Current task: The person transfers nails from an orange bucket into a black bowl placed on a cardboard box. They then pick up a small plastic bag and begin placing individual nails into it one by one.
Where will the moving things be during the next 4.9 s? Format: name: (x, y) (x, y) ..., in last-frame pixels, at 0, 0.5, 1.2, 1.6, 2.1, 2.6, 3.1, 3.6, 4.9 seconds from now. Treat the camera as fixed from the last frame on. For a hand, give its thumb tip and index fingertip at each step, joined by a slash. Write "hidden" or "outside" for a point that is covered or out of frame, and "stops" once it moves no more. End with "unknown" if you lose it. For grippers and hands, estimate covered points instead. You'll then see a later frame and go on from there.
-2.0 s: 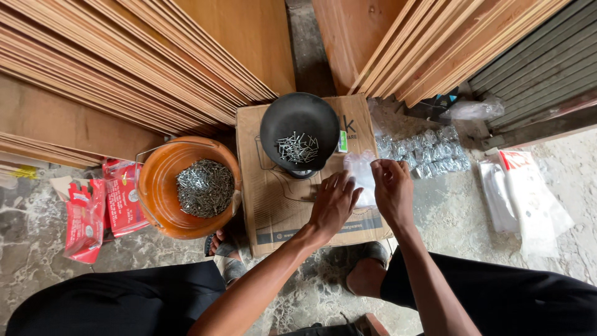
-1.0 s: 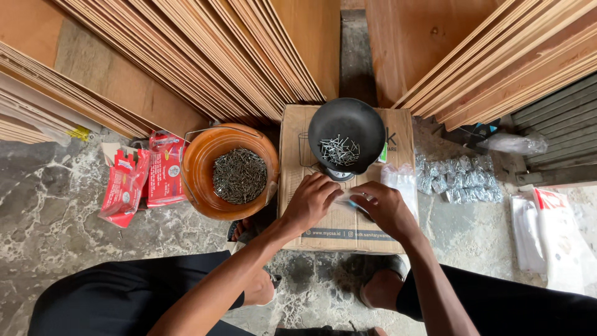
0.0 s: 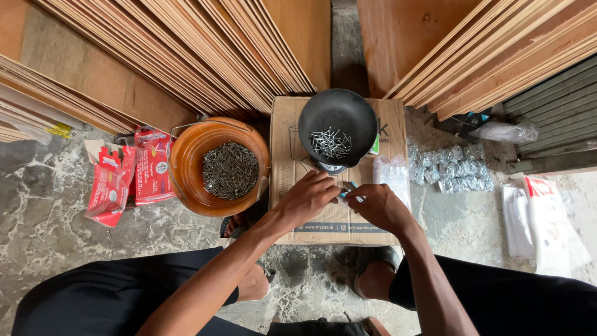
small clear plastic bag: (342, 194) (343, 190) (338, 194) (337, 194) (335, 193) (335, 192) (334, 189) (334, 185) (335, 191)
left hand: (335, 197)/(332, 198) (342, 195)/(337, 192) (329, 193)/(329, 192) (327, 196)/(325, 188) (325, 195)/(318, 188) (321, 199)/(320, 199) (328, 187)/(334, 189) (330, 172)/(325, 175) (333, 194)/(323, 201)
right hand: (350, 200)/(346, 199) (349, 195)/(349, 194) (342, 195)/(343, 191) (337, 196)/(340, 194) (340, 196)/(349, 199) (340, 196)/(342, 200) (342, 190)/(336, 190) (346, 182)/(343, 187) (329, 189)/(328, 197)

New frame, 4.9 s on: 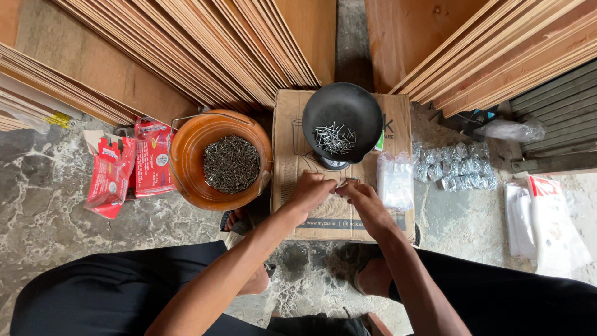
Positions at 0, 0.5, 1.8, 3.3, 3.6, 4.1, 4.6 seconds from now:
left hand: (336, 191)/(326, 198) (328, 190)/(326, 191) (326, 195)/(331, 190) (329, 195)/(330, 185) (335, 196)/(334, 193) (327, 196)/(327, 178) (329, 195)/(325, 182)
right hand: (333, 186)/(332, 194) (337, 191)/(342, 200) (335, 193)/(341, 188) (341, 199)/(346, 197) (341, 197)/(348, 188) (342, 193)/(339, 191) (344, 192)/(346, 186)

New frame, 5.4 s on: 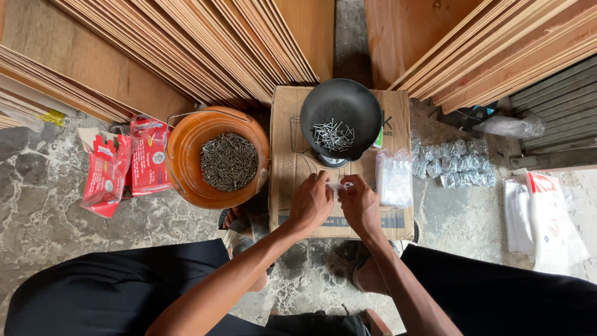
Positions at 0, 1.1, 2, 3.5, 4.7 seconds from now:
small clear plastic bag: (337, 187) (351, 189) (345, 188) (338, 182) (333, 178)
left hand: (327, 187)/(329, 181) (337, 197)/(346, 199) (330, 193)/(333, 197) (323, 183)/(329, 185) (316, 178)/(322, 180)
right hand: (343, 189)/(342, 182) (353, 193)/(352, 187) (346, 193)/(346, 186) (337, 134)/(334, 128) (336, 164)/(330, 159)

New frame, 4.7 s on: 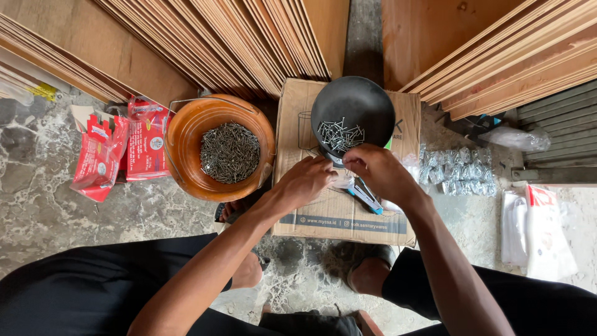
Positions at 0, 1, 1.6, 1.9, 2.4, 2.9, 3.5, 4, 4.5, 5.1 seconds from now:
right hand: (348, 167)/(342, 162) (358, 197)/(352, 186) (368, 163)/(364, 159) (361, 149)/(350, 134) (353, 143)/(350, 139) (356, 135)/(353, 134) (347, 190)/(352, 187) (352, 190)/(355, 185) (353, 188)/(344, 185) (342, 146)/(344, 143)

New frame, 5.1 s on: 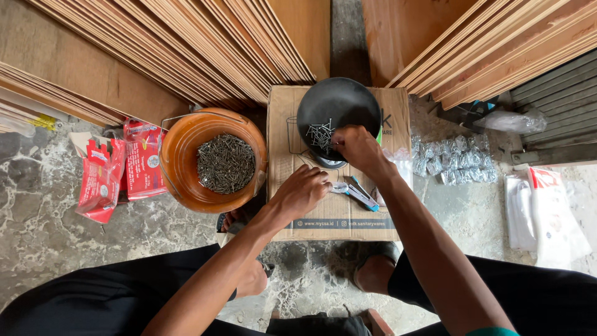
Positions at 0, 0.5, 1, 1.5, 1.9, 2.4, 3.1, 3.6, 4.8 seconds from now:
right hand: (331, 148)/(332, 145) (343, 138)/(340, 136) (339, 156)/(338, 156) (335, 178)/(336, 179) (342, 184)/(339, 186) (343, 197)/(336, 187) (340, 148)/(338, 140) (341, 145)/(336, 143) (335, 183)/(329, 186)

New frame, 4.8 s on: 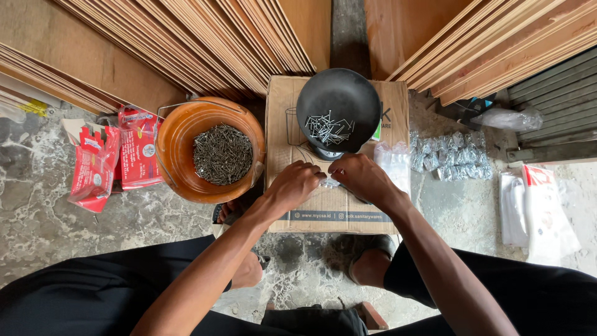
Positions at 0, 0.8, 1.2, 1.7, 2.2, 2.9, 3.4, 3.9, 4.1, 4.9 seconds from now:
right hand: (334, 174)/(327, 176) (341, 184)/(335, 180) (345, 181)/(339, 180) (344, 189)/(336, 179) (328, 143)/(321, 137) (333, 136)/(331, 133) (338, 133)/(336, 131) (330, 170)/(332, 170) (333, 177)/(332, 176) (342, 177)/(338, 178)

